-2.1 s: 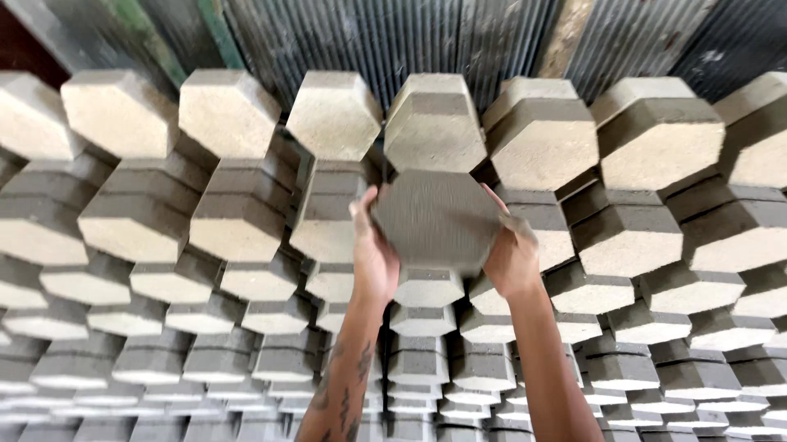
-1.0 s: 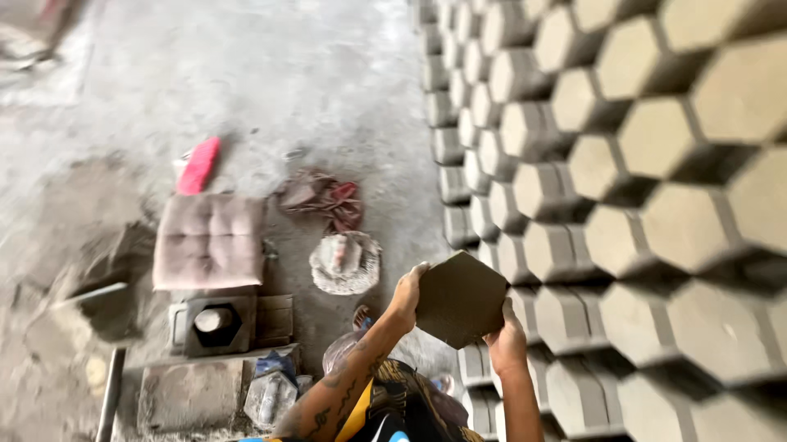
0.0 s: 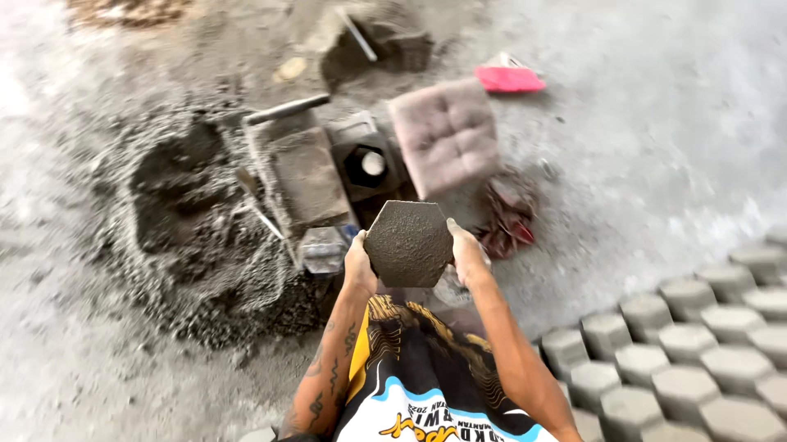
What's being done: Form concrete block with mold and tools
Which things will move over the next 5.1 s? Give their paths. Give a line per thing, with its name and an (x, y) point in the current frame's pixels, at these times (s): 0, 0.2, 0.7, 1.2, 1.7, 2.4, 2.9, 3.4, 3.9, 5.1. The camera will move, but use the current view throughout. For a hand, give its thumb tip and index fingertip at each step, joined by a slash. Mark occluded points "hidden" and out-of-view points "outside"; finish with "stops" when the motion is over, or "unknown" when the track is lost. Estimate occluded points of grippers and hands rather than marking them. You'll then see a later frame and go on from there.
flat hexagonal base plate: (408, 243) (348, 205) (306, 159) (306, 179) (306, 181) (303, 181) (303, 181) (301, 185) (282, 158) (317, 178)
left hand: (367, 231)/(376, 231) (306, 210)/(316, 207) (277, 194)/(287, 192) (305, 187)/(305, 203) (317, 185)/(304, 196) (354, 178)/(349, 187) (332, 190)/(328, 200) (310, 192)/(304, 199) (290, 159)/(283, 171) (372, 214)/(382, 217)
right hand: (443, 216)/(446, 225) (368, 162)/(367, 167) (282, 120)/(286, 124) (304, 168)/(289, 162) (311, 172)/(290, 168) (337, 151)/(326, 143) (327, 161)/(307, 154) (335, 182)/(300, 185) (315, 153)/(283, 161) (343, 137)/(344, 128)

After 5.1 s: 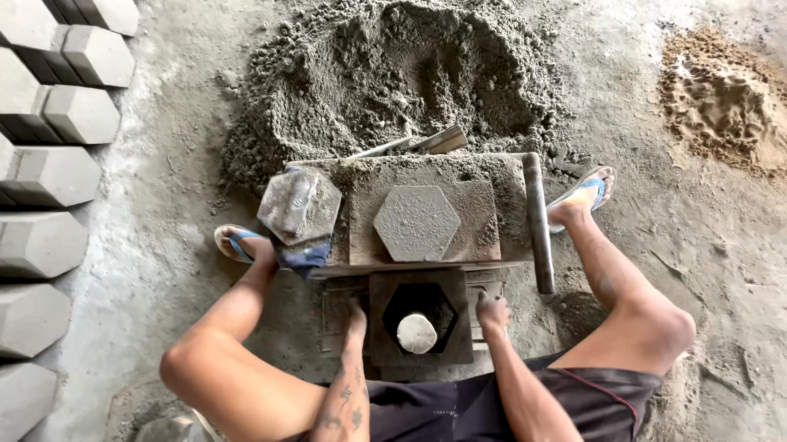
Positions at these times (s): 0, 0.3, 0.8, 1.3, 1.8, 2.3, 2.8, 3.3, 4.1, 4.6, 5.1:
steel hexagon mold with side handles: (419, 317) (421, 318) (425, 262) (427, 206) (428, 204) (427, 203) (431, 201) (428, 214) (424, 196) (428, 203) (428, 203)
left hand: (350, 298)/(344, 313) (349, 295)/(349, 313) (323, 230)/(333, 253) (335, 186)/(343, 205) (338, 184)/(345, 195) (337, 182)/(340, 190) (341, 182)/(340, 188) (330, 200)/(330, 197) (361, 177)/(341, 160) (436, 170)/(421, 135) (378, 176)/(367, 150)
right hand: (480, 290)/(494, 296) (492, 306)/(490, 316) (520, 231)/(512, 251) (516, 175)/(506, 188) (515, 173)/(505, 186) (515, 178)/(508, 188) (522, 172)/(515, 185) (510, 204)/(514, 191) (485, 155)/(499, 142) (451, 162)/(464, 133) (412, 195)/(400, 167)

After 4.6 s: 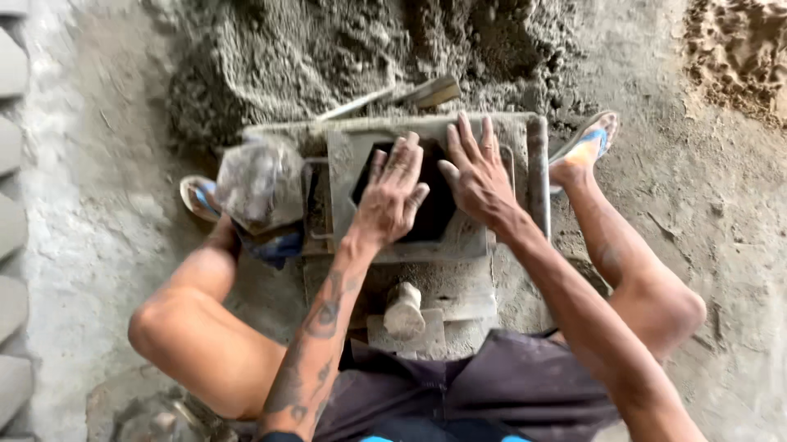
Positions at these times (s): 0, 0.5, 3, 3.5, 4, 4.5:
pale flat scraper board: (354, 103) (354, 103) hidden (354, 32) (399, 71) (342, 153)
darker flat scraper board: (428, 92) (428, 92) hidden (434, 35) (467, 61) (395, 128)
left hand: (423, 175)/(405, 129) (353, 187)/(338, 148) (381, 109)/(382, 112) (363, 45)/(350, 39) (373, 122)/(371, 101) (351, 200)/(348, 187)
right hand: (441, 157)/(458, 118) (396, 202)/(380, 167) (465, 147)/(465, 143) (463, 81)/(455, 53) (462, 134)/(467, 102) (448, 155)/(433, 143)

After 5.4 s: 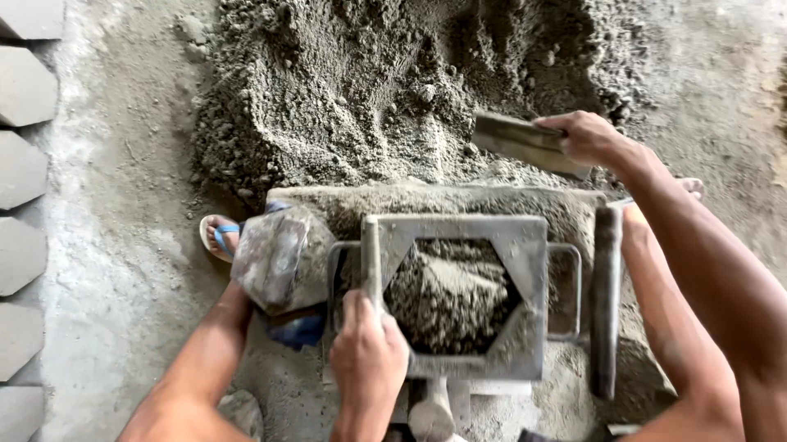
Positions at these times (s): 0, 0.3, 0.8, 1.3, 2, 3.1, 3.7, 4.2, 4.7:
pale flat scraper board: (371, 270) (361, 96) (379, 136) (348, 217) (351, 262) (355, 243) (347, 277) (435, 254) (722, 188)
darker flat scraper board: (529, 144) (498, 143) (469, 162) (509, 203) (471, 151) (465, 169) (432, 267) (595, 283) (627, 295)
left hand: (375, 304)/(369, 284) (346, 135)/(342, 125) (368, 156)/(364, 146) (347, 266)/(334, 232) (363, 310)/(359, 292) (370, 293)/(363, 275) (366, 323)/(355, 302) (432, 307)/(420, 270) (677, 197)/(670, 194)
right hand: (558, 141)/(531, 125) (511, 138)/(496, 133) (460, 155)/(445, 154) (527, 193)/(496, 178) (515, 168)/(500, 162) (513, 218)/(498, 210) (493, 281)/(472, 271) (608, 323)/(609, 292) (632, 324)/(623, 308)

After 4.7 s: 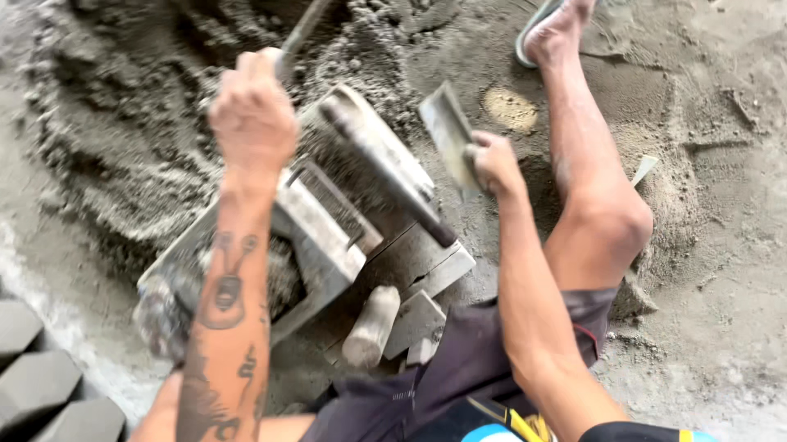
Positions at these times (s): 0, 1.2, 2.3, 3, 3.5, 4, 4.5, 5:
pale flat scraper board: (299, 34) (114, 232) (180, 287) (122, 294) (172, 311) (186, 303) (169, 275) (178, 301)
darker flat scraper board: (450, 135) (380, 96) (254, 221) (268, 273) (202, 132) (208, 188) (201, 211) (221, 258)
left hand: (265, 79)/(275, 74) (115, 251)/(100, 235) (214, 294)/(203, 285) (163, 328)/(161, 292) (208, 334)/(201, 325) (215, 330)/(210, 313) (196, 302)/(193, 288) (212, 325)/(206, 308)
right hand: (470, 155)/(459, 146) (368, 82)/(359, 71) (300, 259)/(292, 241) (294, 256)/(289, 252) (238, 130)/(239, 131) (222, 170)/(223, 174) (261, 223)/(254, 216) (254, 229)/(239, 233)

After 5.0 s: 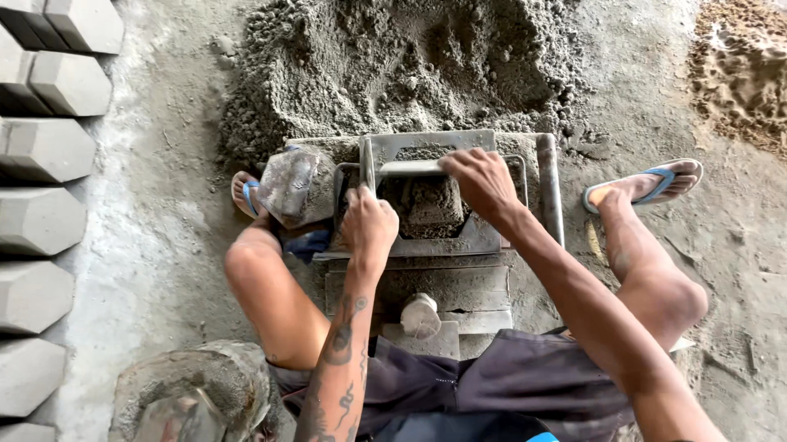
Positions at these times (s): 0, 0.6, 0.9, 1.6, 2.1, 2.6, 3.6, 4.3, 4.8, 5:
pale flat scraper board: (368, 169) (420, 141) (429, 137) (373, 80) (355, 124) hidden hidden (361, 126) stops
darker flat scraper board: (416, 168) (451, 223) (449, 207) (444, 77) (432, 112) hidden hidden (436, 115) stops
hexagonal press plate with rusty handle: (176, 419) (176, 419) (176, 419) hidden hidden (190, 404) (217, 362) (444, 188) (434, 235) (436, 238)
left hand: (377, 204)/(370, 191) (401, 162)/(412, 156) (398, 144)/(413, 144) (353, 103)/(354, 102) (330, 129)/(324, 128) (155, 364)/(121, 365) (192, 402)/(161, 379) (435, 190)/(448, 168) (425, 191)/(443, 181) (426, 192)/(438, 187)
right hand: (463, 167)/(447, 162) (490, 210)/(494, 216) (482, 197)/(472, 194) (465, 80)/(466, 87) (449, 113)/(447, 101) (268, 168)/(249, 142) (181, 368)/(168, 360) (473, 149)/(478, 169) (466, 167)/(467, 188) (463, 170)/(464, 193)

